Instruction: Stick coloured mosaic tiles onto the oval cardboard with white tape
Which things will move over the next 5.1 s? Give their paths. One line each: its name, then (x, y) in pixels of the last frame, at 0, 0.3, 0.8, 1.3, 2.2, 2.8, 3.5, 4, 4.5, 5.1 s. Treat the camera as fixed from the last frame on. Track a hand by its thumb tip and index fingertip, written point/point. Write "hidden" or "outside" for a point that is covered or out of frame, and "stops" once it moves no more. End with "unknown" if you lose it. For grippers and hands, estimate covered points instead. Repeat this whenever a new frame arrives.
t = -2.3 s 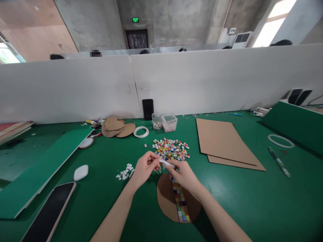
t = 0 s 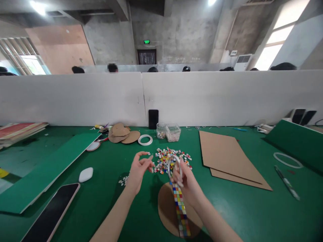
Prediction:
white tape roll: (175, 169) (171, 173) (173, 178) (174, 178) (177, 175) (179, 173) (179, 173) (178, 173) stops
small mosaic tile: (149, 153) (161, 170) (164, 180) (165, 180) (168, 178) (170, 176) (170, 176) (169, 179) hidden hidden
left hand: (150, 158)/(145, 155) (162, 174)/(162, 171) (162, 178)/(166, 172) (164, 180)/(164, 170) (160, 172)/(159, 165) (153, 165)/(153, 160) (160, 171)/(160, 165) (166, 180)/(163, 182) (166, 185)/(167, 189) (165, 185)/(166, 190)
right hand: (179, 163)/(178, 176) (164, 169)/(168, 185) (163, 174)/(168, 189) (163, 174)/(168, 186) unknown

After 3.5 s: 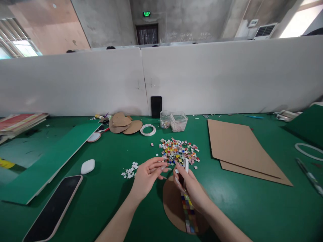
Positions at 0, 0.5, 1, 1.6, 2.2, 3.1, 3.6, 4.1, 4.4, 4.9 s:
small mosaic tile: (177, 171) (175, 175) hidden hidden hidden hidden (176, 179) stops
left hand: (164, 166)/(164, 159) (172, 176)/(169, 177) (172, 181)/(172, 185) (170, 181)/(172, 185) (171, 182)/(171, 187) (174, 181)/(170, 186) (176, 184)/(172, 187) (174, 181)/(173, 187) (174, 181)/(171, 186) (176, 183)/(173, 187)
right hand: (177, 162)/(178, 177) (175, 164)/(177, 178) (172, 168)/(175, 179) (171, 169)/(175, 180) (173, 168)/(177, 181) stops

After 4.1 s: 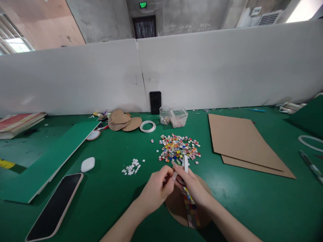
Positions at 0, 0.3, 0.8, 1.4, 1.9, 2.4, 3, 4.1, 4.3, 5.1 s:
right hand: (174, 164)/(179, 177) (175, 164)/(179, 178) (175, 164)/(179, 176) (174, 164)/(179, 177) (173, 165)/(176, 177) (174, 164)/(179, 178) (172, 165)/(176, 177) (174, 166)/(174, 177) (172, 166)/(172, 179) (174, 164)/(174, 178)

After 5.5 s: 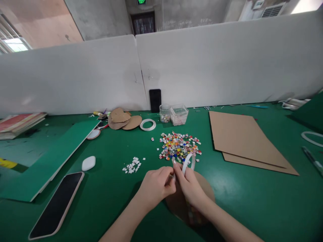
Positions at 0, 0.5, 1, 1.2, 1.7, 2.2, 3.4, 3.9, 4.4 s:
white tape roll: (189, 165) (189, 166) (185, 166) stops
left hand: (169, 178)/(173, 179) (170, 178)/(172, 183) (166, 176)/(169, 178) (163, 170)/(165, 172) (141, 155)/(141, 159) (139, 157)/(137, 163) (138, 156)/(137, 160) (137, 158)/(136, 161) (138, 159)/(138, 162)

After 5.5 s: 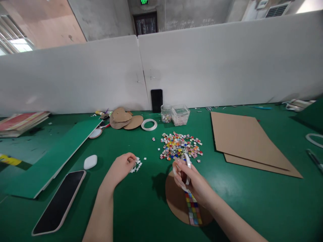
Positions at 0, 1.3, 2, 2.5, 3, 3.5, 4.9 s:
white tape roll: (187, 166) (184, 165) (186, 162) (209, 153) (203, 155) stops
left hand: (137, 160)/(137, 162) (168, 169)/(165, 176) (172, 172)/(170, 176) (176, 169)/(172, 176) (179, 169)/(175, 176) (179, 166)/(175, 174) (178, 167)/(178, 172)
right hand: (177, 160)/(178, 173) (174, 162)/(175, 182) (176, 160)/(179, 180) (195, 146)/(188, 158) (190, 150)/(185, 160) stops

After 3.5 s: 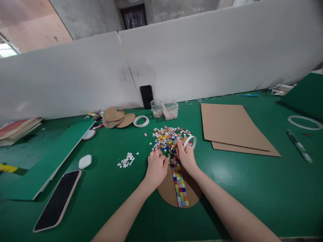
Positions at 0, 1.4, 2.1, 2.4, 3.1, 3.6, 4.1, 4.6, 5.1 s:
white tape roll: (190, 145) (189, 145) (190, 145) (191, 146) (195, 140) (189, 143) (192, 139) (195, 138) (187, 143)
left hand: (168, 157)/(166, 166) (168, 158)/(168, 163) (165, 160)/(164, 163) (164, 159)/(164, 163) (164, 161)/(162, 163) (159, 166)/(159, 169) (157, 161)/(155, 169) (158, 152)/(160, 154) (160, 154)/(163, 154)
right hand: (178, 140)/(174, 149) (177, 140)/(174, 150) (177, 140)/(173, 150) (177, 140)/(174, 150) (175, 141)/(179, 147) (170, 151)/(178, 154) (179, 141)/(177, 144) (180, 139)/(180, 144) (175, 150)/(175, 151)

